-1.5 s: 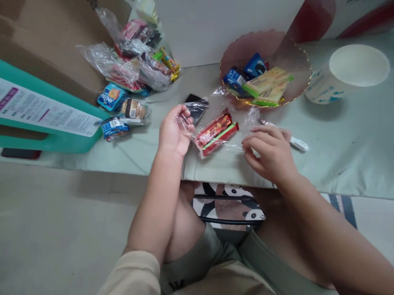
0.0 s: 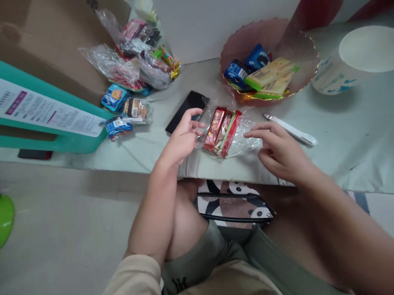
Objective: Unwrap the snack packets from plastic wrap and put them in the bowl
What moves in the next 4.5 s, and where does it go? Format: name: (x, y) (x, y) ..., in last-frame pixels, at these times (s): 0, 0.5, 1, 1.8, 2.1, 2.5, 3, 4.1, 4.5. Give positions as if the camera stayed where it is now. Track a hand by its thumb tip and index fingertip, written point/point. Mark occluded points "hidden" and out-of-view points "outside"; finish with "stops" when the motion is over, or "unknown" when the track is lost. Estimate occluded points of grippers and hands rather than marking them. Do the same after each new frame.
bunch of red and green snack bars: (222, 131) (223, 131) (225, 131) (255, 133) (261, 143) (319, 66) (259, 60) stops
clear plastic wrap sheet: (229, 131) (233, 129) (230, 137) (205, 124) (201, 124) (197, 118) (213, 154) (239, 140) (240, 132)
left hand: (197, 140)/(202, 114) (210, 126)/(206, 137) (205, 116)/(200, 125) (149, 102)/(172, 117) (119, 97)/(157, 109) (138, 94)/(172, 110) (170, 130)/(193, 152) (194, 108)/(196, 115) (188, 97)/(190, 107)
right hand: (260, 149)/(242, 139) (244, 155)/(228, 140) (244, 150)/(242, 152) (252, 135)/(242, 133) (257, 152)/(248, 136) (283, 84)/(311, 38) (239, 149)/(261, 97) (316, 113)/(297, 117) (309, 116)/(295, 116)

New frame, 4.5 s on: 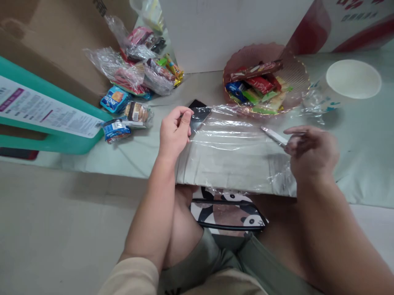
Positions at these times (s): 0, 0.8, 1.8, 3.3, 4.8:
clear plastic wrap sheet: (240, 143) (220, 142) (237, 146) (251, 133) (237, 143)
left hand: (193, 107)/(193, 116) (150, 102)/(158, 104) (187, 100)/(184, 106) (244, 140)/(251, 142) (182, 95)/(186, 114)
right hand: (302, 133)/(289, 132) (258, 155)/(258, 153) (303, 118)/(298, 123) (298, 124)/(297, 136) (282, 137)/(285, 146)

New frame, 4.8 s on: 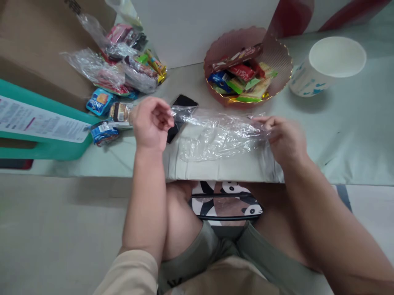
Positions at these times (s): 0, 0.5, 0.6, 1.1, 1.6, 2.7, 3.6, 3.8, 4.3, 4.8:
clear plastic wrap sheet: (220, 135) (220, 129) (223, 131) (220, 128) (235, 125) (229, 129) (228, 126) (225, 131) (221, 136) (226, 144)
white utility knife: (259, 121) (259, 121) (259, 121) (259, 121) (259, 121) (259, 121) (263, 125) (266, 130) (269, 126) (269, 126)
left hand: (157, 90)/(165, 110) (153, 110)/(154, 102) (171, 115)/(164, 102) (186, 106)/(181, 108) (178, 106)/(169, 110) (178, 111)/(174, 112) (184, 121)/(180, 103) (184, 120)/(176, 105) (177, 128)/(175, 120) (185, 137)/(175, 128)
right hand: (266, 125)/(270, 134) (281, 120)/(289, 112) (280, 123)/(289, 113) (269, 119)/(278, 96) (287, 105)/(300, 109) (278, 118)/(291, 115) (271, 124)/(288, 102) (270, 123)/(281, 106) (260, 131)/(271, 114) (271, 136)/(272, 119)

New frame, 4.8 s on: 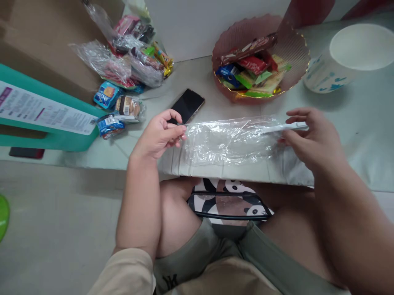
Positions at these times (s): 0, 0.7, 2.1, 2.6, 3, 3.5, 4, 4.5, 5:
clear plastic wrap sheet: (231, 141) (239, 152) (236, 145) (240, 145) (235, 137) (234, 129) (236, 134) (226, 161) (219, 132)
left hand: (189, 132)/(179, 122) (192, 169)/(195, 165) (147, 117)/(161, 129) (190, 152)/(204, 138) (195, 134)/(194, 127) (189, 123)/(184, 111) (200, 126)/(194, 121) (190, 153)/(187, 150) (159, 87)/(182, 96)
right hand: (281, 134)/(282, 116) (283, 144)/(274, 126) (285, 131)/(282, 119) (286, 131)/(283, 121) (288, 133)/(282, 121) (285, 131)/(281, 120) (280, 130)/(279, 120) (236, 169)/(230, 126) (232, 141)/(248, 140)

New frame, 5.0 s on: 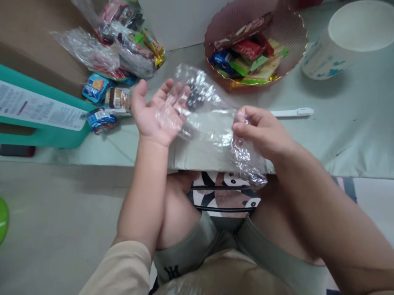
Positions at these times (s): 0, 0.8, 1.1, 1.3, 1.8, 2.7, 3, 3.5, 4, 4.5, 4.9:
clear plastic wrap sheet: (212, 121) (218, 103) (223, 85) (220, 80) (223, 93) (216, 134) (222, 134) (218, 125) (227, 119) (229, 118) (227, 122)
left hand: (146, 75)/(172, 84) (220, 132)/(215, 132) (211, 112)/(209, 122) (203, 112)/(203, 116) (219, 135)/(224, 130) (190, 119)/(202, 113) (218, 115)/(217, 115) (201, 98)/(209, 105) (220, 118)/(217, 116) (213, 111)/(210, 113) (208, 109)/(207, 115)
right hand: (225, 130)/(242, 129) (241, 108)/(248, 101) (256, 106)/(261, 91) (238, 129)/(247, 107) (240, 134)/(237, 132) (249, 132)/(259, 121) (240, 115)/(249, 107) (227, 123)/(234, 119) (234, 115)/(242, 112) (239, 111)/(246, 111) (246, 111)/(245, 120)

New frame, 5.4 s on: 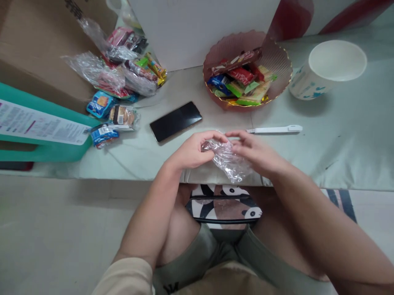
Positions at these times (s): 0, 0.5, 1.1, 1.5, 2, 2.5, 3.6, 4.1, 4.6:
clear plastic wrap sheet: (229, 159) (219, 154) (230, 149) (227, 146) (228, 132) (227, 138) hidden hidden hidden
left hand: (217, 153)/(226, 145) (204, 145)/(213, 135) (229, 130)/(215, 147) (220, 123)/(220, 135) (225, 143)/(228, 134) (224, 137)/(219, 138) (225, 131)/(222, 129) (213, 132)/(211, 132) (151, 115)/(152, 135)
right hand: (228, 147)/(227, 141) (219, 164)/(220, 161) (233, 134)/(243, 149) (230, 137)/(239, 146) (229, 149)/(226, 132) (228, 147)/(231, 140) (332, 53)/(330, 63) (291, 66)/(307, 63) (179, 65)/(176, 54)

